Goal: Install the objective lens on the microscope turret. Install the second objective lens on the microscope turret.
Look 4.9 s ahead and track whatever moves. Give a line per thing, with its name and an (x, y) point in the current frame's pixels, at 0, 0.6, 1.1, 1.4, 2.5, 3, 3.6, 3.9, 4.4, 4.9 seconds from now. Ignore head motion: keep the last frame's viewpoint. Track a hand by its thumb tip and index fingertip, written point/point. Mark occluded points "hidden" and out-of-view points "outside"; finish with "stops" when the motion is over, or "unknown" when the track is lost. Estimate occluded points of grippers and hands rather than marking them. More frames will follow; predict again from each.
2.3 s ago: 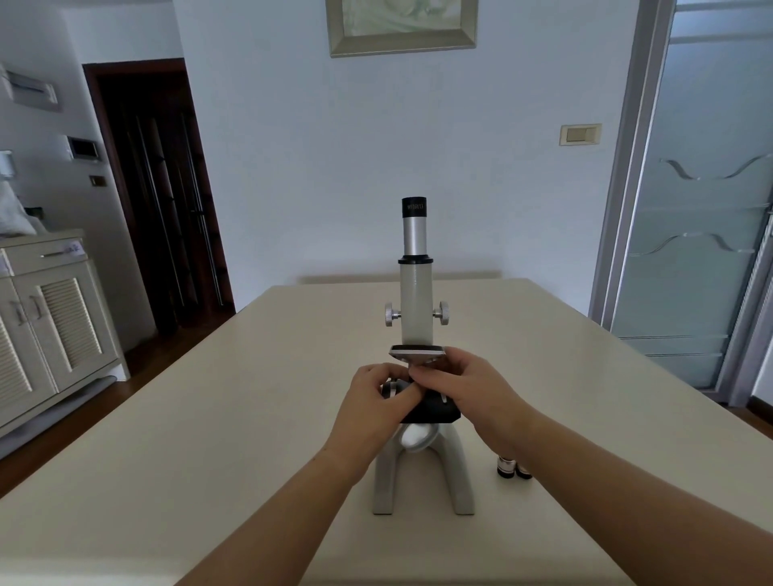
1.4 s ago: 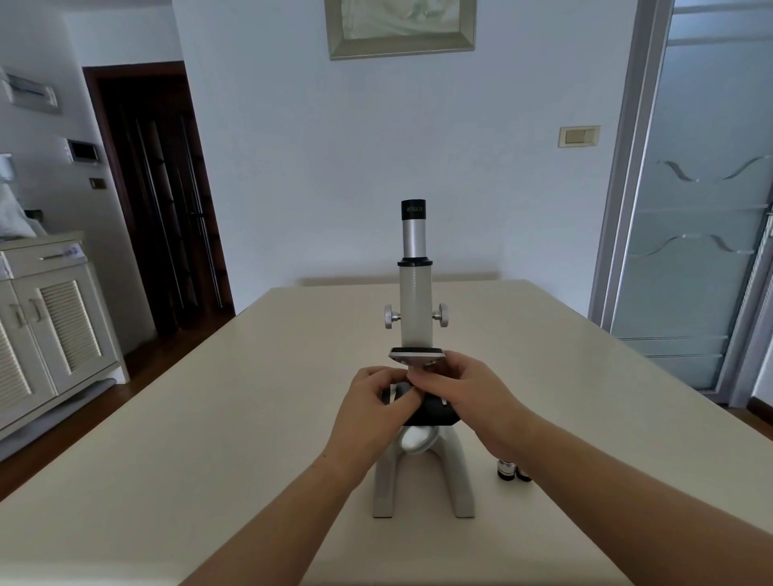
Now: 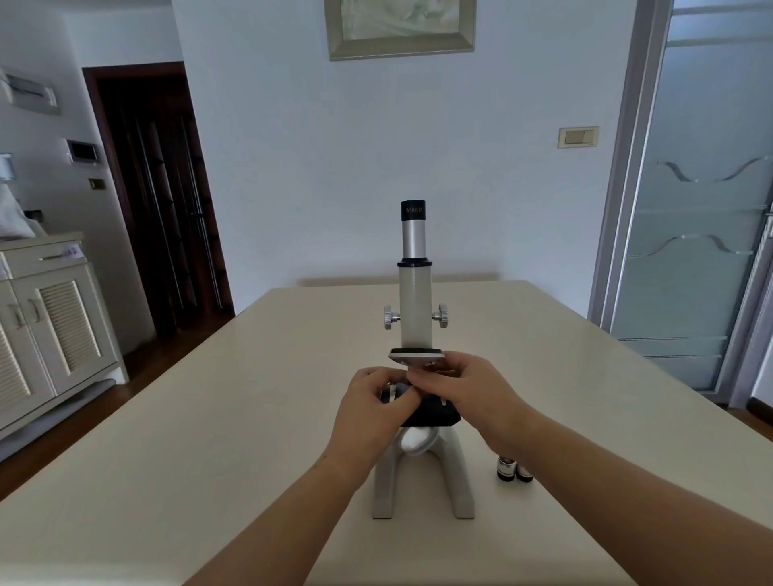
silver and black objective lens: (506, 469) (506, 469) (506, 469) (506, 469) (510, 447) (471, 392) (424, 392) (416, 386) (407, 382) (405, 378)
left hand: (415, 385)/(420, 377) (417, 382)/(418, 377) (380, 382)/(395, 367) (374, 393)/(385, 374) (374, 400)/(390, 381) (370, 399)/(393, 382) (387, 407)/(380, 367) (406, 409)/(390, 348) (405, 394)/(396, 344) (408, 396)/(399, 345)
right hand: (409, 371)/(404, 362) (410, 368)/(404, 364) (447, 386)/(445, 363) (473, 417)/(466, 391) (502, 452)/(507, 443) (468, 392)/(465, 378) (422, 386)/(418, 387) (409, 387)/(405, 392) (401, 382)/(397, 390) (399, 377)/(393, 385)

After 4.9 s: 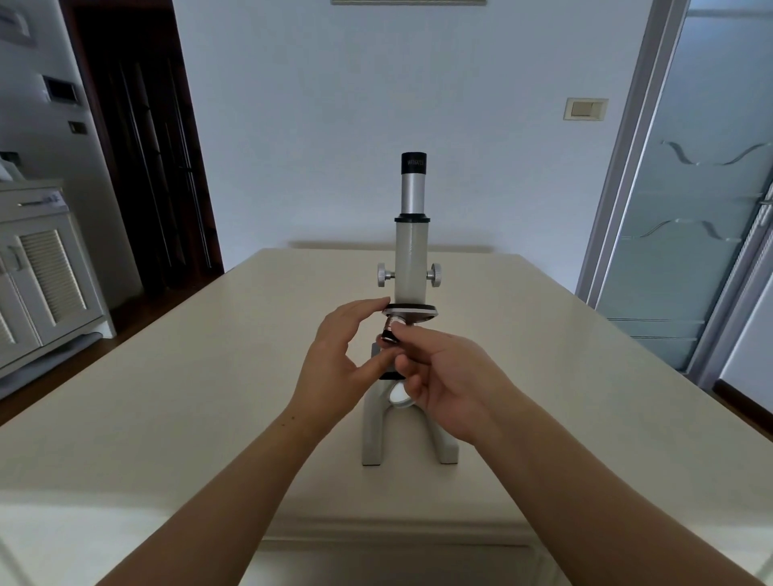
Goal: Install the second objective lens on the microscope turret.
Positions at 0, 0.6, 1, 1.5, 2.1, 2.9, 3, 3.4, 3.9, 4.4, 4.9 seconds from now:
left hand: (395, 350)/(390, 300) (377, 336)/(388, 350) (381, 336)/(385, 345) (387, 341)/(383, 344) (387, 336)/(392, 343) (384, 331)/(398, 345) (384, 330)/(398, 345) (387, 333)/(392, 342) stops

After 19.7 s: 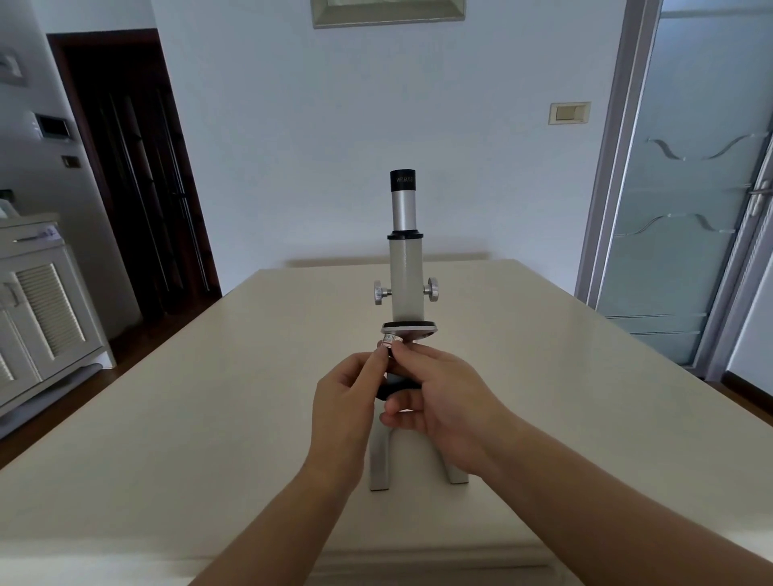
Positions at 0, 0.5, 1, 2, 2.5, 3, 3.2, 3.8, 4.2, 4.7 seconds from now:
left hand: (381, 346)/(402, 361) (391, 354)/(392, 362) (383, 352)/(398, 359) (382, 351)/(397, 360) (386, 356)/(390, 361) (382, 350)/(392, 362) (383, 348)/(389, 363) (385, 353)/(389, 362) (385, 352)/(387, 364) (377, 365)/(366, 343)
right hand: (389, 340)/(368, 357) (384, 338)/(370, 354) (395, 349)/(373, 363) (388, 344)/(372, 359) (386, 339)/(378, 355) (390, 342)/(377, 356) (389, 343)/(380, 356) (386, 340)/(378, 356) (387, 339)/(378, 358) (406, 343)/(393, 357)

